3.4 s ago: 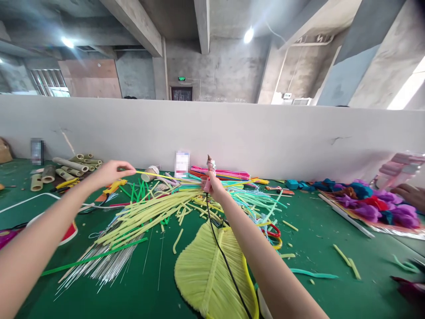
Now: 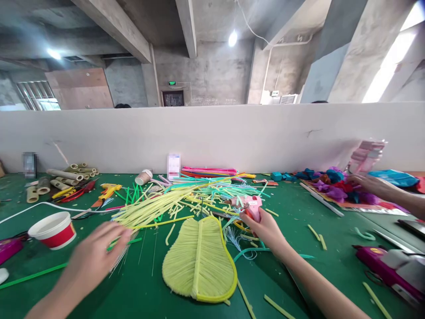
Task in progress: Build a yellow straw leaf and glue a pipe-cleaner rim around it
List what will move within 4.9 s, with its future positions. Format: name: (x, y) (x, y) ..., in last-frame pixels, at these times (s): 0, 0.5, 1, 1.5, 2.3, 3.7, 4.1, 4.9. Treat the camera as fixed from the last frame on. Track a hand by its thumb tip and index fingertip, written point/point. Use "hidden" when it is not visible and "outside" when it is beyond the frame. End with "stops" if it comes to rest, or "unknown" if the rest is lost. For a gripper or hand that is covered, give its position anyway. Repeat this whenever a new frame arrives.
pink hot glue gun: (250, 206) (245, 210) (240, 213) (238, 215) (241, 212) (237, 220) stops
yellow straw leaf: (199, 259) (200, 259) (200, 272) (205, 282) (222, 284) (212, 284) stops
right hand: (240, 214)/(252, 220) (239, 218)/(251, 224) (237, 222)/(247, 227) (237, 223)/(246, 229) (234, 222)/(244, 229) (241, 227)/(240, 220) stops

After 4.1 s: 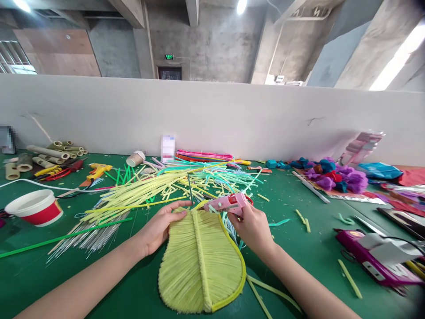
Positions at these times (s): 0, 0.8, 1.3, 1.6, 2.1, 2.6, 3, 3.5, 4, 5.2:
pink hot glue gun: (230, 203) (231, 201) (233, 200) (234, 199) (235, 199) (235, 199) (235, 198) (230, 188) (219, 192) (206, 223)
yellow straw leaf: (201, 261) (201, 260) (201, 260) (201, 260) (201, 259) (200, 258) (200, 259) (216, 277) (221, 265) (221, 277)
left hand: (190, 212)/(191, 203) (189, 212)/(191, 203) (189, 213)/(191, 203) (189, 212)/(191, 203) (190, 212)/(191, 203) (190, 212)/(191, 204) (188, 213)/(189, 205) (186, 265)/(185, 269) (198, 301)/(208, 286) (173, 212)/(181, 210)
right hand: (233, 210)/(233, 203) (236, 209)/(235, 204) (237, 208)/(237, 204) (237, 207)/(237, 201) (239, 207)/(239, 202) (240, 207)/(240, 201) (240, 206)/(240, 203) (226, 199)/(240, 204) (219, 204)/(231, 205) (213, 232)/(220, 234)

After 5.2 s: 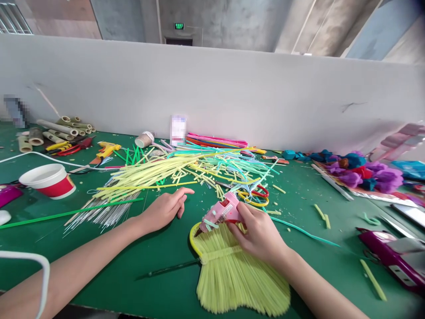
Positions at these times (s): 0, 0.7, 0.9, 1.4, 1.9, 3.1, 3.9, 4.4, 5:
pink hot glue gun: (223, 211) (222, 211) (222, 211) (223, 208) (225, 207) (229, 206) (232, 205) (232, 206) (238, 207)
left hand: (187, 197)/(195, 195) (189, 202)/(194, 205) stops
right hand: (231, 221)/(238, 224) (232, 220)/(237, 224) (233, 219)/(237, 224) (234, 218)/(238, 223) (235, 216)/(239, 221) (241, 214)/(242, 219) (245, 212)/(245, 216) (247, 212)/(247, 218) (245, 213)/(251, 218)

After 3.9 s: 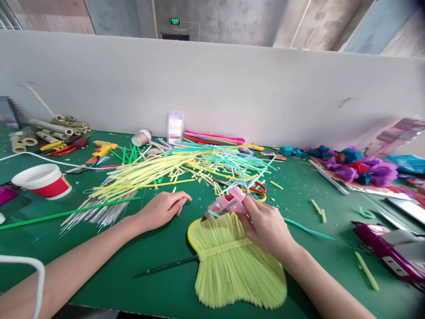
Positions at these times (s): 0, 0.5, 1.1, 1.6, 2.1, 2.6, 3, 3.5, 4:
pink hot glue gun: (228, 202) (229, 202) (234, 204) (231, 205) (231, 205) (234, 204) (237, 205) (239, 204) (240, 203)
right hand: (242, 208)/(242, 212) (244, 209)/(244, 214) (242, 209)/(248, 214) (242, 212)/(243, 216) (244, 212)/(245, 216) (246, 211)/(248, 216) (248, 212)/(250, 216) (251, 210)/(254, 216) (253, 209)/(257, 216)

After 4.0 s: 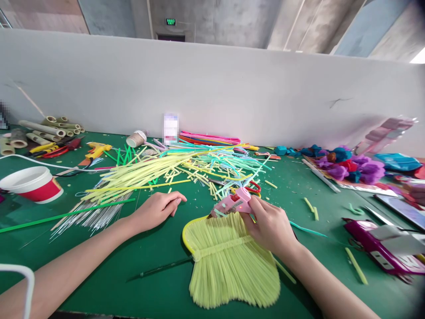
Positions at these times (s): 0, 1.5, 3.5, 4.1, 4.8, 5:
right hand: (246, 208)/(250, 215) (249, 206)/(253, 208) (247, 206)/(251, 206) (248, 207)/(253, 210) (245, 208)/(248, 212) (246, 208)/(248, 212)

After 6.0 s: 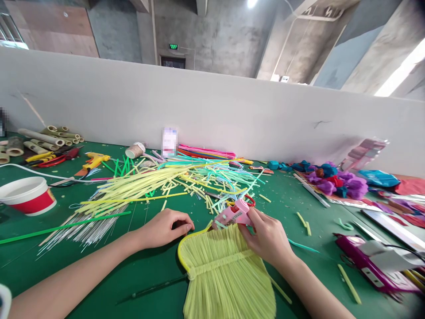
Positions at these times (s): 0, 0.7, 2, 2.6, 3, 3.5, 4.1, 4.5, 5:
pink hot glue gun: (234, 214) (237, 213) (240, 210) (241, 208) (242, 208) (243, 208) (244, 207) (245, 206) (246, 205)
right hand: (244, 222)/(247, 226) (246, 220)/(249, 224) (248, 218)/(251, 221) (250, 216)/(252, 220) (251, 216)/(254, 221) (252, 216)/(257, 221) (253, 215)/(256, 220) stops

